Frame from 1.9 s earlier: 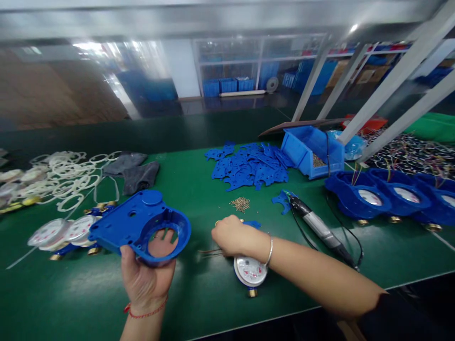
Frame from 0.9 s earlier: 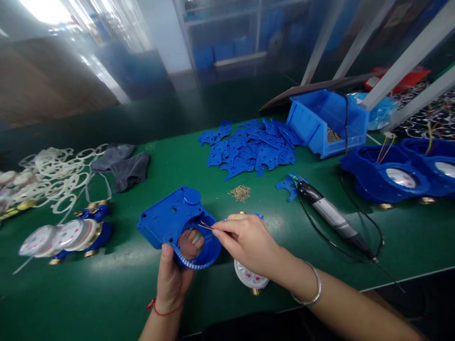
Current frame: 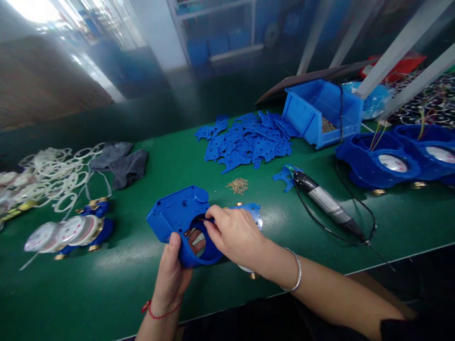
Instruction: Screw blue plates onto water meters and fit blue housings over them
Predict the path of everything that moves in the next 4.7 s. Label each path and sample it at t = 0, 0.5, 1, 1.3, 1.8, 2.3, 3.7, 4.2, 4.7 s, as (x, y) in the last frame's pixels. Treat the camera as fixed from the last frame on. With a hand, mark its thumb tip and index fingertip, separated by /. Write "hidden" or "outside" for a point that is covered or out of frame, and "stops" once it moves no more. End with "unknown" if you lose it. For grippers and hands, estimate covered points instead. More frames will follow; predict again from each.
blue plastic meter housing: (185, 225) (184, 226) (186, 227) (187, 228) (199, 227) (228, 231) (232, 244) (242, 239) (246, 237)
left hand: (176, 229)/(190, 216) (178, 231)/(190, 214) (179, 230)/(192, 216) (184, 232)/(192, 216) (207, 246)/(192, 217) (223, 250)/(200, 207) (203, 217)/(210, 224) (207, 225)/(220, 232) (216, 218)/(225, 225)
right hand: (208, 222)/(210, 223) (208, 226)/(211, 231) (209, 226)/(212, 231) (206, 224)/(212, 230) (224, 220)/(216, 212) (252, 198)/(230, 205) (259, 187)/(244, 200) (269, 208)/(257, 196) (261, 215)/(258, 202)

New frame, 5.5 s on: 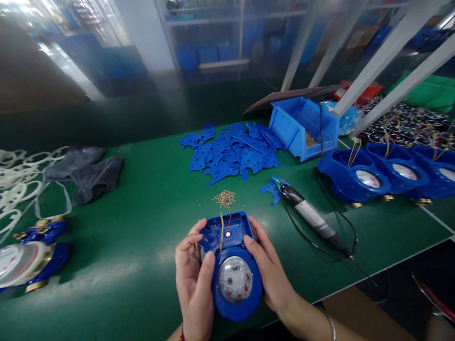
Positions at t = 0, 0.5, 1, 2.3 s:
left hand: (206, 251)/(202, 241) (210, 254)/(206, 241) (220, 241)/(224, 242) (217, 276)/(203, 247)
right hand: (247, 235)/(245, 219) (247, 239)/(245, 220) (242, 239)/(242, 220) (251, 267)/(242, 242)

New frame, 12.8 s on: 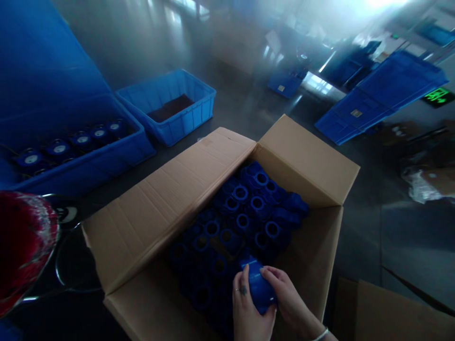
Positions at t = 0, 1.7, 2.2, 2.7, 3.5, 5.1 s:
blue plastic meter housing: (257, 282) (233, 253) (217, 258) (226, 264) (194, 264) (195, 261)
blue plastic meter housing: hidden (259, 177) (257, 183) (257, 287) (227, 275) (226, 271)
left hand: (265, 301)/(248, 268) (239, 267)/(238, 269) (222, 269)/(224, 269) (237, 273)/(239, 275) (201, 273)/(204, 273) (201, 278)/(203, 273)
right hand: (259, 267)/(256, 276) (259, 208)/(259, 212) (251, 191)/(255, 189) (269, 273)/(268, 299) (262, 230)/(265, 226) unknown

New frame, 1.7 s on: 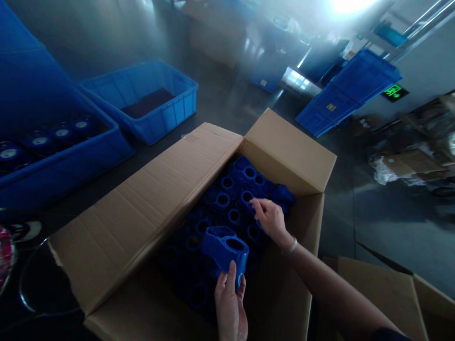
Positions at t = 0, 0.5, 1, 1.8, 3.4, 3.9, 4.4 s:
blue plastic meter housing: (226, 250) (210, 258) (220, 261) (186, 267) (187, 264) (178, 273) (162, 278)
blue plastic meter housing: (247, 171) (245, 178) (252, 280) (221, 273) (219, 269) (215, 268) (199, 281)
left hand: (233, 263)/(231, 266) (216, 268)/(218, 267) (231, 269)/(233, 270) (194, 275)/(198, 275) (195, 280)/(197, 274) (187, 286)/(188, 280) (164, 295)/(175, 287)
right hand: (249, 203)/(249, 207) (239, 187)/(243, 184) (262, 264)/(263, 289) (252, 223)/(255, 219) unknown

